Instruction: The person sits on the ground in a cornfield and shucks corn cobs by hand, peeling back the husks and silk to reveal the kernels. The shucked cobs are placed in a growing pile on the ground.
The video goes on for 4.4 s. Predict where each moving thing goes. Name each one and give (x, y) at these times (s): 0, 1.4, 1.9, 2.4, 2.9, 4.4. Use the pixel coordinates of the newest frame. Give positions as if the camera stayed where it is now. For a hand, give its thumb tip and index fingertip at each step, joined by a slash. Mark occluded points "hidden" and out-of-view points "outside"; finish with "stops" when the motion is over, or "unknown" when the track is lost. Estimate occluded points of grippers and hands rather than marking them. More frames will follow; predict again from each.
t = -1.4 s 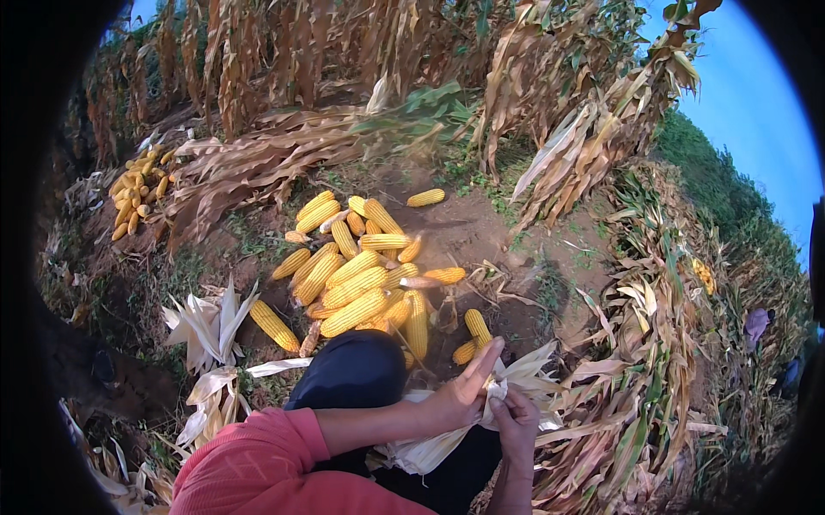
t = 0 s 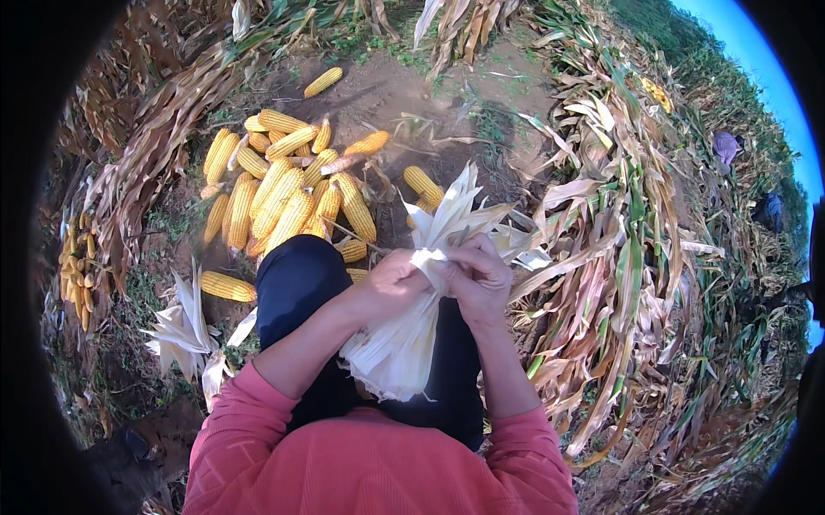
bundle of pale corn husks: (420, 283) (422, 287) (418, 286) (427, 288) (424, 305) (434, 323)
left hand: (437, 282)/(450, 276) (419, 272)/(429, 266) (413, 272)/(419, 259) (400, 277)/(402, 273) (389, 297)/(382, 297) (399, 330)/(388, 362)
right hand: (434, 269)/(440, 254) (439, 270)/(429, 243) (435, 271)/(432, 259) (433, 283)/(433, 274) (445, 315)/(445, 309) (446, 400)/(429, 390)

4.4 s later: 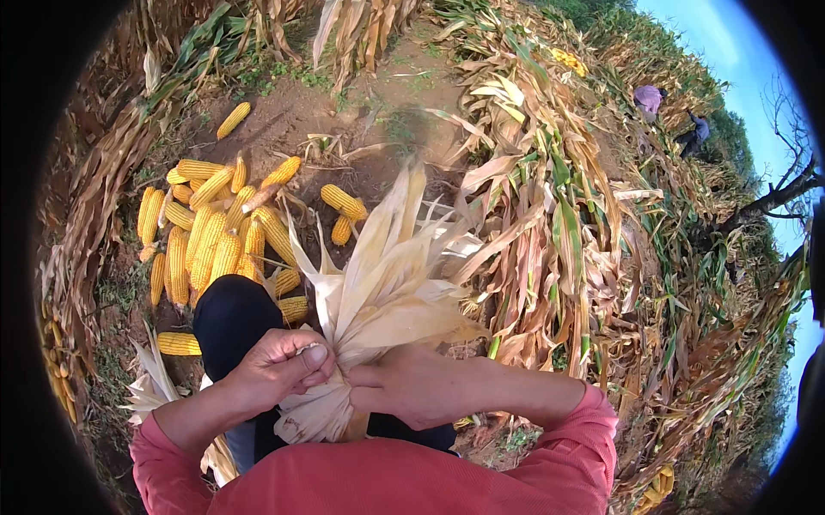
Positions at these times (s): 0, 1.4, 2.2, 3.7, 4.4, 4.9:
bundle of pale corn husks: (357, 332) (341, 317) (345, 310) (341, 314) (339, 317) (347, 317)
left hand: (323, 347)/(322, 379) (308, 316)/(324, 316) (323, 306)/(335, 315) (337, 317)/(346, 311) (339, 330)/(334, 326) (350, 314)/(342, 305)
right hand: (393, 404)/(371, 399) (374, 322)/(366, 309) (346, 345)/(340, 337) (354, 322)/(352, 315) (357, 319)/(349, 305) (366, 299)/(368, 297)

